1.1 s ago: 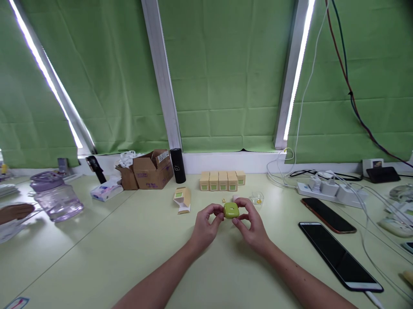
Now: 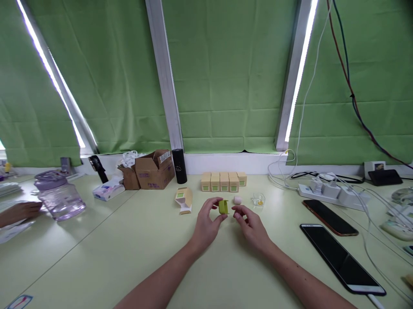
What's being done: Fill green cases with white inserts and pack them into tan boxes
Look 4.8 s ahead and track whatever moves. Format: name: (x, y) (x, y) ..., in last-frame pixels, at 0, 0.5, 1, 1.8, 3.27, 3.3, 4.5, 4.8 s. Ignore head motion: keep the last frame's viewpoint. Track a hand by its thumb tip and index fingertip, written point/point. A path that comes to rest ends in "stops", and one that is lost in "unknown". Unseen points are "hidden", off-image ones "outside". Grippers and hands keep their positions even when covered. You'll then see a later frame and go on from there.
green case lid: (223, 207) (219, 203) (219, 202) (223, 205) (229, 210) (229, 211) (231, 216) (231, 216)
left hand: (224, 215)/(223, 201) (220, 209)/(215, 197) (220, 208)/(215, 196) (222, 211)/(219, 198) (228, 218)/(228, 204) (228, 218)/(228, 204) (231, 224)/(233, 209) (231, 225)/(234, 209)

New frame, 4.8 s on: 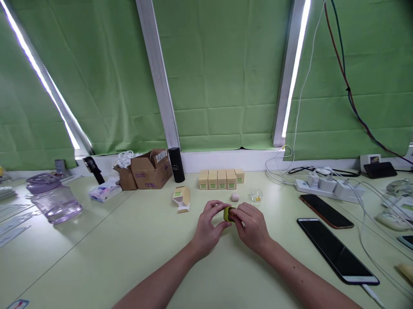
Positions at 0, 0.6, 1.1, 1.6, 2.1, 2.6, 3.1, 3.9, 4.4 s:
small yellowish loop: (231, 214) hidden hidden hidden hidden hidden (223, 212) (223, 212) (225, 207)
left hand: (228, 222)/(231, 206) (226, 217)/(225, 201) (219, 208)/(221, 203) (223, 211)/(225, 212) (225, 212)/(225, 215) (225, 211)/(224, 216) (225, 211)/(224, 216) (224, 209)/(222, 214) (218, 206)/(218, 205)
right hand: (234, 214)/(229, 216) (234, 218)/(227, 200) (236, 216)/(229, 200) (234, 217)/(229, 203) (235, 219)/(228, 206) (234, 219)/(228, 206) (234, 218)/(228, 206) (233, 216)/(229, 204) (235, 214)/(230, 201)

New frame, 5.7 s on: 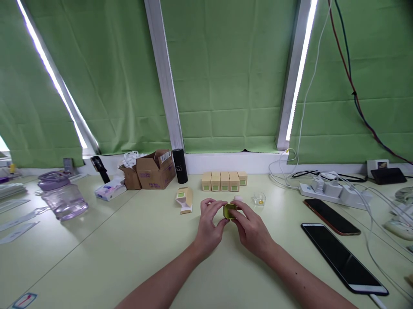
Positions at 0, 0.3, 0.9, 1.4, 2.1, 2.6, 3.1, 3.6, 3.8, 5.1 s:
green case lid: (229, 211) (229, 211) (229, 210) (235, 205) (228, 210) (220, 203) (218, 201) (219, 202) (220, 203) (225, 207)
small yellowish loop: hidden hidden hidden (230, 210) (222, 211) (214, 203) (213, 203) hidden hidden (219, 208)
white insert: (237, 198) (237, 198) (237, 198) (237, 198) (237, 198) (237, 199) (236, 195) (237, 202) (235, 206) (235, 206)
left hand: (225, 218)/(228, 204) (226, 217)/(228, 203) (226, 217)/(227, 202) (224, 219)/(227, 201) (226, 217)/(226, 204) (222, 206)/(219, 197) (220, 205)/(216, 197) (221, 206)/(217, 196) (222, 207)/(218, 197) (226, 215)/(223, 201)
right hand: (238, 218)/(227, 210) (238, 218)/(227, 211) (237, 218)/(227, 212) (241, 207)/(236, 210) (237, 210)/(236, 218) (243, 205)/(238, 199) (237, 195)/(236, 193) (240, 202)/(237, 203) (238, 206)/(235, 202) (236, 206)/(234, 203)

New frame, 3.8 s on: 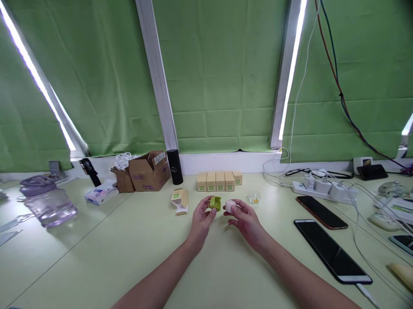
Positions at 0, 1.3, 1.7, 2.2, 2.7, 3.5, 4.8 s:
green case lid: (216, 203) (220, 207) (222, 211) (224, 212) (223, 212) (219, 207) (220, 211)
white insert: (230, 206) (230, 207) (229, 210) (229, 210) (228, 210) (224, 208) (223, 214)
left hand: (217, 208)/(213, 198) (222, 215)/(218, 201) (223, 219)/(221, 204) (224, 221)/(220, 206) (227, 220)/(220, 210) (220, 207)/(222, 203) (225, 213)/(226, 201)
right hand: (233, 206)/(230, 203) (231, 206)/(229, 203) (229, 209)/(227, 209) (229, 207)/(226, 209) (228, 208)/(225, 209) (229, 209)/(226, 210) (228, 218)/(221, 208)

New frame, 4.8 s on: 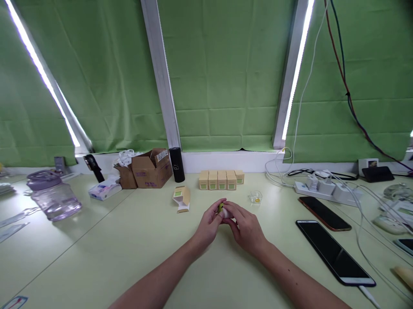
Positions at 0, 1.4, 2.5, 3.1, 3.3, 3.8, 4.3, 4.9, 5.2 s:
small yellowish loop: hidden hidden hidden (224, 213) (224, 214) (225, 212) (219, 204) (217, 203) (214, 202)
white insert: (225, 212) (224, 211) (224, 210) (231, 203) (231, 203) (232, 207) hidden hidden hidden
clear plastic case: (255, 198) (255, 198) (255, 198) (255, 198) (255, 198) (255, 198) (255, 198) (252, 201) (230, 212)
left hand: (226, 211)/(228, 199) (227, 212)/(226, 199) (228, 210)/(226, 199) (221, 207)/(219, 198) (218, 212)/(221, 197) (221, 215)/(230, 202) (222, 212)/(223, 199) (220, 210)/(219, 198) (219, 208)/(217, 197)
right hand: (230, 216)/(222, 206) (229, 217)/(222, 205) (229, 218)/(225, 203) (230, 207)/(231, 201) (231, 205)/(230, 203) (234, 203)/(230, 209) (240, 201)/(237, 201) (256, 204)/(251, 202) (237, 215)/(232, 211)

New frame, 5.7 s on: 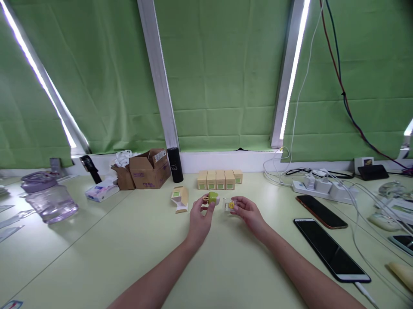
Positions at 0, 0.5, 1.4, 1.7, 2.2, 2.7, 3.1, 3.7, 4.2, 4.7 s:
green case lid: (213, 197) (212, 198) (218, 203) (221, 206) (222, 207) (223, 208) (224, 207) (227, 205) (231, 202) (231, 202)
small yellowish loop: (206, 198) (206, 199) (212, 201) (214, 203) (217, 204) (222, 202) (224, 201) hidden hidden (227, 195)
white insert: (217, 200) (217, 200) (222, 206) (225, 208) hidden hidden hidden (227, 208) (232, 206) hidden
clear plastic case: (230, 207) (234, 202) (228, 210) (228, 211) (226, 214) (224, 216) (226, 214) (227, 209) (232, 206) (233, 207)
left hand: (213, 201)/(211, 196) (213, 199)/(214, 198) (219, 205)/(221, 203) (222, 207)/(222, 203) (223, 210)/(222, 205) (225, 212)/(221, 201) (226, 213)/(222, 203) (219, 207)/(218, 199) (217, 207)/(218, 201) (190, 191)/(186, 184)
right hand: (233, 206)/(232, 201) (241, 197)/(234, 198) (232, 208)/(229, 199) (232, 209)/(229, 200) (229, 213)/(227, 203) (225, 216)/(226, 202) (227, 211)/(228, 202) (233, 205)/(230, 202) (238, 200)/(234, 199) (230, 206)/(238, 193)

